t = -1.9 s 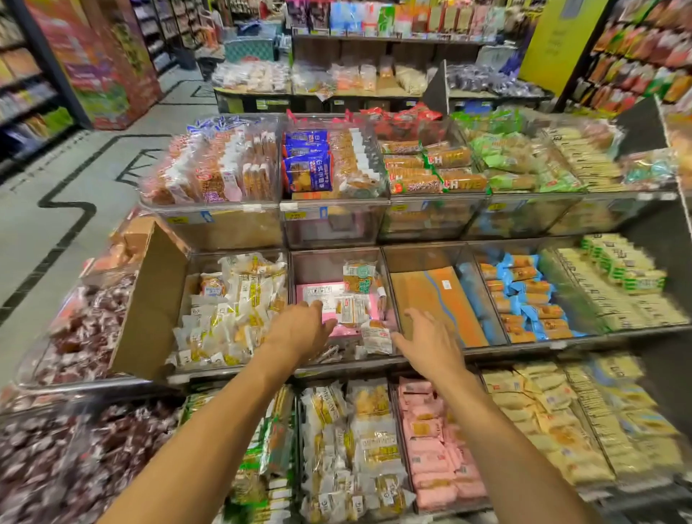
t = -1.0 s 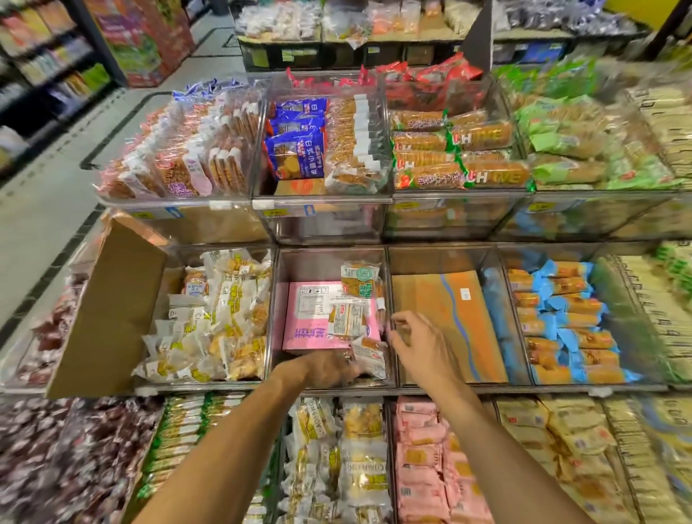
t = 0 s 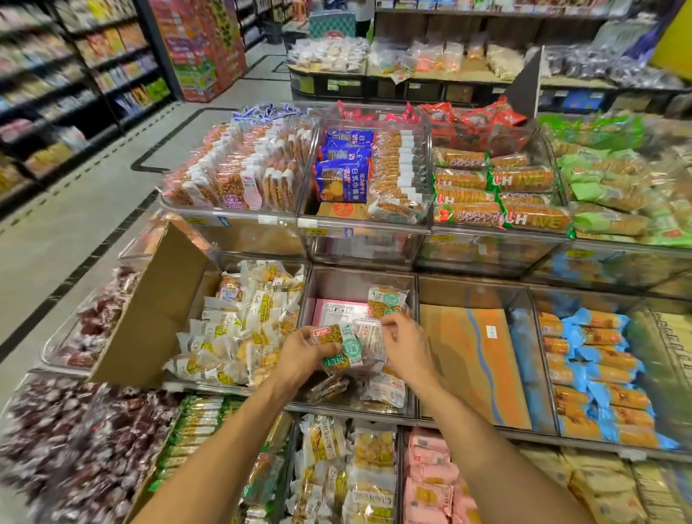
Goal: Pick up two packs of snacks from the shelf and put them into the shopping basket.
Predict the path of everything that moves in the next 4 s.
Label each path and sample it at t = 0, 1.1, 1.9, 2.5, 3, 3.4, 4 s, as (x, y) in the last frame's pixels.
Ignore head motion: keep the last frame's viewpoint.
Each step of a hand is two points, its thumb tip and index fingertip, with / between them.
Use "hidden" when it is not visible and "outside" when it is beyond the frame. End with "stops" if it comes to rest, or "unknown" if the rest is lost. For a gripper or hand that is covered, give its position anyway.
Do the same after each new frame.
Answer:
green-label snack pack: (337, 346) (315, 344) (300, 338) (299, 338) (301, 341) (297, 345) (372, 382)
green-label snack pack: hidden hidden hidden (363, 345) (367, 340) (368, 339) (447, 418)
left hand: (341, 350)/(330, 338) (307, 336)/(310, 336) (293, 340)/(301, 337) (293, 337)/(302, 337) (296, 340)/(303, 340) (302, 342)/(304, 343) (374, 375)/(382, 376)
right hand: (385, 329)/(381, 322) (334, 335)/(346, 332) (337, 380)/(328, 379) (375, 336)/(379, 320) (371, 341)/(369, 340) (368, 342)/(373, 341) (454, 422)/(468, 426)

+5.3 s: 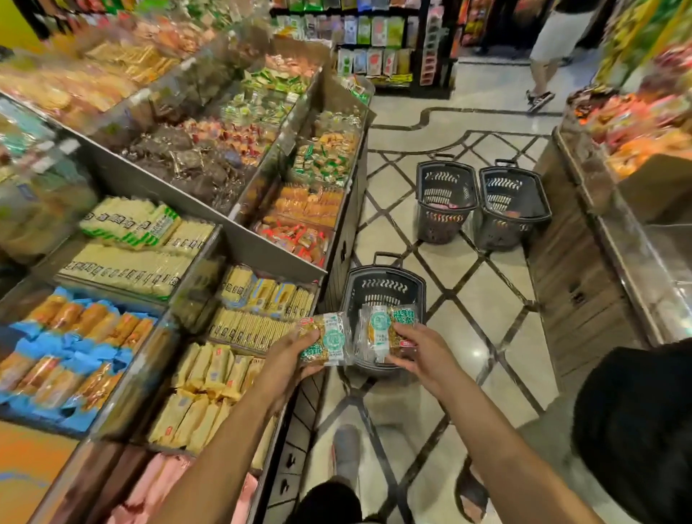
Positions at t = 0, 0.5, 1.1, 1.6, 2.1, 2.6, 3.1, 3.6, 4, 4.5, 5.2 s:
green-label snack pack: (323, 339) (359, 291) (373, 292) (364, 327) (364, 349) (364, 349) (368, 343) (368, 343) (368, 343) hidden hidden
green-label snack pack: (387, 332) (422, 294) (410, 296) (390, 332) (386, 352) (387, 355) (387, 344) (387, 344) (387, 344) hidden hidden
left hand: (320, 334)/(316, 330) (360, 286)/(354, 297) (373, 291)/(364, 297) (368, 325)/(359, 327) (364, 348)/(356, 347) (364, 349)/(361, 351) (373, 315)/(364, 311) (391, 218)/(381, 206) (385, 127)/(370, 122) (271, 134)/(244, 129) outside
right hand: (392, 329)/(391, 326) (426, 293)/(423, 295) (411, 294)/(412, 303) (387, 330)/(394, 340) (384, 353)/(392, 351) (386, 354)/(391, 357) (388, 324)/(397, 320) (412, 214)/(424, 205) (402, 130)/(411, 122) (292, 111)/(298, 101) outside

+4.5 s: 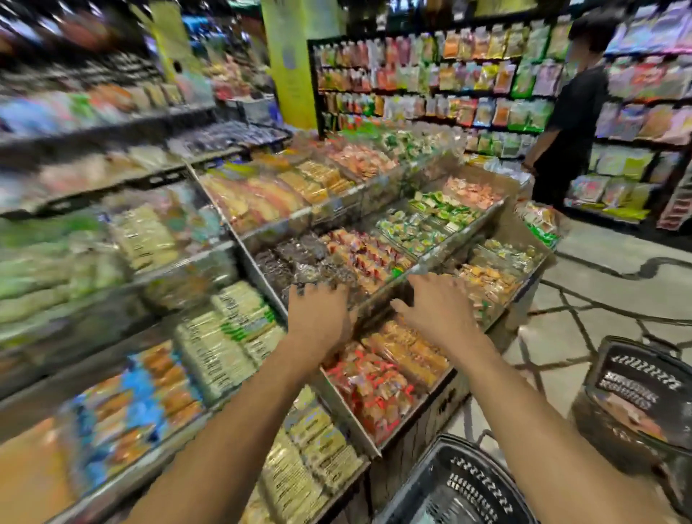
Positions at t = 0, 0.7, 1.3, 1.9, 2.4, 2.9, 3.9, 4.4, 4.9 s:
left hand: (357, 313)/(337, 294) outside outside outside outside outside outside outside outside
right hand: (390, 298)/(409, 283) outside/(22, 400) outside outside outside outside outside outside outside

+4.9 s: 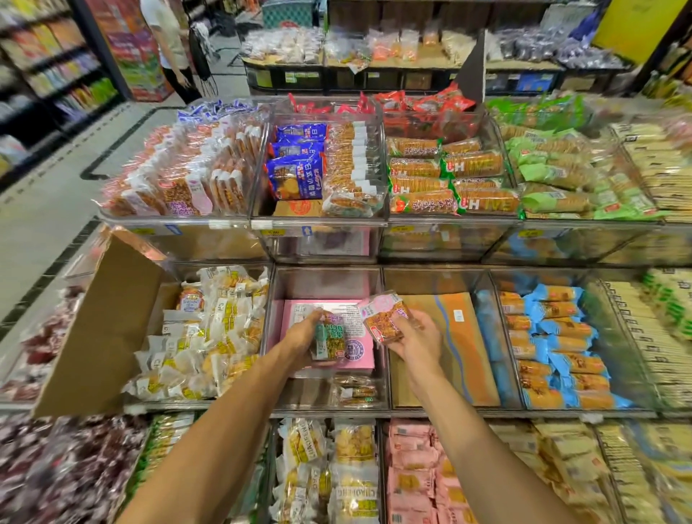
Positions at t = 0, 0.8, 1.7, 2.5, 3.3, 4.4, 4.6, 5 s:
pink-label snack pack: (344, 318) (327, 305) hidden hidden hidden hidden hidden hidden
green-label snack pack: (329, 340) (333, 377) (328, 365) (334, 319) stops
green-label snack pack: hidden hidden hidden hidden (338, 334) (318, 301) (314, 297) (336, 321)
left hand: (319, 311)/(332, 332) (305, 302)/(304, 302) (324, 371)/(321, 351) (342, 388)/(348, 375) (304, 332)/(308, 340) (313, 300)/(310, 304) (296, 292)/(298, 297) (308, 318)/(312, 321)

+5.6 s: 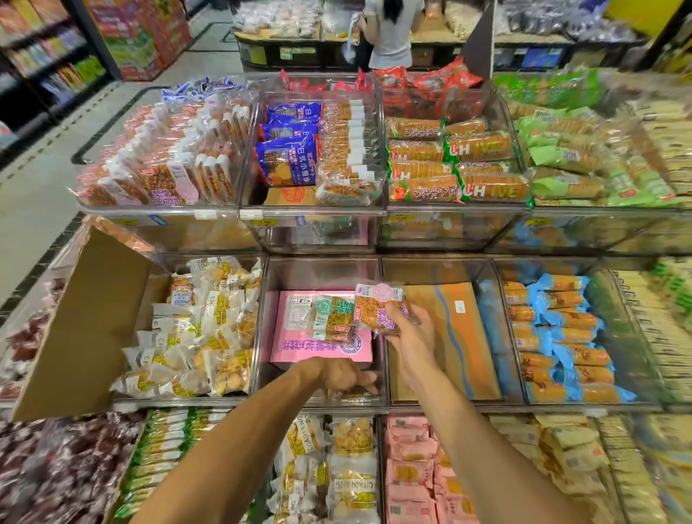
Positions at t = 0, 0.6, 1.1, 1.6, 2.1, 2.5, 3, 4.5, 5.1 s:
pink-label snack pack: (378, 306) (384, 301) (379, 304) (360, 293) (242, 369) outside outside outside outside
left hand: (376, 376)/(373, 394) (323, 345)/(320, 343) (328, 315)/(334, 313) (277, 296)/(284, 306) (153, 435)/(125, 406) outside outside outside outside
right hand: (385, 307)/(399, 302) (391, 304)/(405, 302) (386, 306)/(396, 302) (366, 295)/(368, 291) (254, 362)/(247, 359) outside/(56, 520) outside outside outside

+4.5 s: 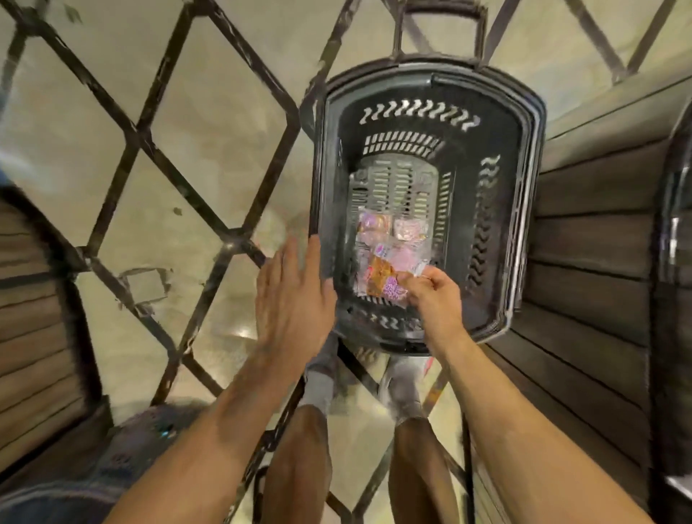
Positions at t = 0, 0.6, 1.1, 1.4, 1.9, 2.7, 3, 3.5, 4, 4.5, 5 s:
pink-label snack pack: (389, 276) (371, 283) (372, 283) (376, 286) (376, 286) hidden hidden hidden hidden hidden hidden
left hand: (328, 277)/(309, 235) (328, 265)/(305, 235) (327, 265)/(303, 235) (332, 260)/(306, 226) unknown
right hand: (400, 282)/(422, 287) (378, 288)/(386, 281) (379, 284)/(396, 277) (401, 272)/(412, 263) unknown

